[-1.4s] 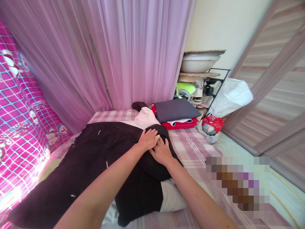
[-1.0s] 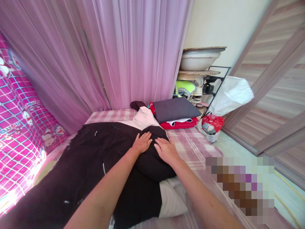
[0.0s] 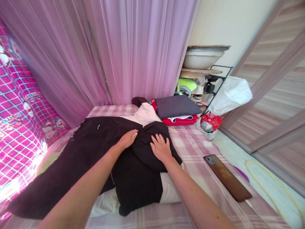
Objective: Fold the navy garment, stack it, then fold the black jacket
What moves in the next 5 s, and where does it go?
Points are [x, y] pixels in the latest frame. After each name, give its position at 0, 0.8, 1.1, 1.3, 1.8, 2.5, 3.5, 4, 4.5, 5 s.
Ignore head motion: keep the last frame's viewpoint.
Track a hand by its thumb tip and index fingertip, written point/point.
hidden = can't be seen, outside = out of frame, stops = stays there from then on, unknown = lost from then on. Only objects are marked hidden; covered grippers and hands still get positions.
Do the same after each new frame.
black and white hooded jacket: [118, 156] [114, 155] [109, 165] [114, 161] [120, 153] [118, 157] [116, 155] [120, 159] stops
left hand: [136, 133]/[138, 131] [102, 138]/[103, 134] [67, 139]/[75, 129] [77, 114]/[81, 104] [121, 142]/[120, 135] [107, 151]/[107, 144] [82, 150]/[78, 145] [84, 158]/[79, 152] [86, 161]/[82, 154] [100, 162]/[100, 152]

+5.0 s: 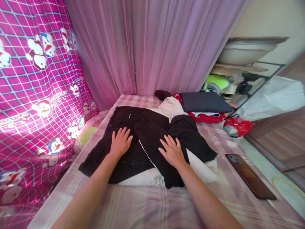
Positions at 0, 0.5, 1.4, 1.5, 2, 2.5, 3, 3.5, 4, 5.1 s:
left hand: [130, 137]/[129, 130] [134, 140]/[132, 133] [131, 139]/[131, 134] [131, 139]/[131, 135] [132, 144]/[131, 138] [132, 147]/[133, 142] [132, 146]/[134, 143] [127, 171]/[124, 170] [134, 161]/[133, 159] [135, 159]/[133, 157]
right hand: [160, 148]/[160, 140] [160, 147]/[160, 140] [161, 147]/[161, 141] [162, 148]/[161, 141] [169, 158]/[168, 149] [172, 161]/[172, 152] [176, 164]/[174, 155] [177, 164]/[175, 156] [158, 155]/[154, 148] [135, 164]/[137, 159]

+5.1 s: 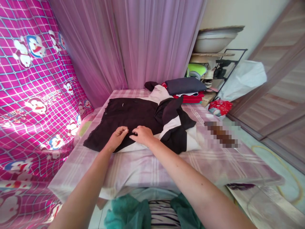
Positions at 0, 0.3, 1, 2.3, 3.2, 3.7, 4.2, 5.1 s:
left hand: [129, 130]/[128, 132] [124, 129]/[125, 128] [134, 142]/[130, 131] [133, 142]/[129, 131] [131, 143]/[128, 131] [133, 142]/[128, 131] [132, 141]/[127, 131] [127, 139]/[128, 132]

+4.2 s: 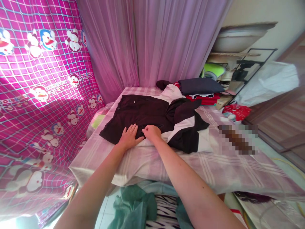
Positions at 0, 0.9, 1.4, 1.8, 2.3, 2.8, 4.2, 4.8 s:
left hand: [142, 136]/[138, 126] [137, 134]/[138, 127] [137, 133]/[138, 127] [139, 132]/[139, 125] [139, 132]/[139, 125] [138, 132]/[139, 127] [138, 130]/[135, 135] [142, 131]/[136, 137]
right hand: [143, 130]/[143, 132] [141, 131]/[142, 131] [144, 129]/[144, 131] [142, 130]/[143, 131] [144, 129]/[145, 130] [154, 123]/[155, 127] [165, 129]/[163, 125] [164, 129]/[163, 125]

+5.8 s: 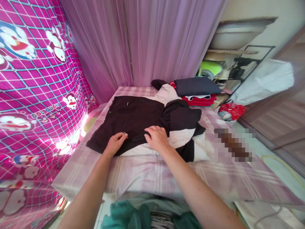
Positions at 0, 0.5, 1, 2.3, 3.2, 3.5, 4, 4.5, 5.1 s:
left hand: [128, 134]/[127, 140] [129, 137]/[129, 134] [131, 140]/[133, 132] [132, 140]/[132, 132] [133, 139]/[132, 131] [133, 140]/[132, 132] [133, 135]/[131, 127] stops
right hand: [146, 134]/[145, 131] [135, 134]/[136, 136] [142, 134]/[142, 137] [135, 138]/[137, 139] [139, 135]/[140, 137] [140, 135]/[141, 137] [136, 137]/[138, 139] [139, 136]/[141, 137] [141, 135]/[143, 139]

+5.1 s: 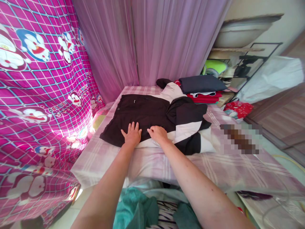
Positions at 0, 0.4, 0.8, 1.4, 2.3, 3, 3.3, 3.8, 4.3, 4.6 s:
left hand: [140, 129]/[138, 123] [137, 136]/[139, 130] [146, 131]/[144, 129] [143, 130]/[138, 132] [136, 125]/[130, 131] [135, 135]/[136, 128] [135, 135]/[135, 128] [135, 136]/[136, 129] [140, 130]/[139, 123] [140, 130]/[139, 123]
right hand: [148, 129]/[150, 133] [146, 132]/[148, 133] [160, 127]/[157, 126] [159, 130]/[158, 124] [158, 130]/[157, 126] [143, 130]/[143, 131] [145, 129]/[145, 131] [150, 128]/[151, 130] [148, 130]/[148, 131] [152, 128]/[152, 130]

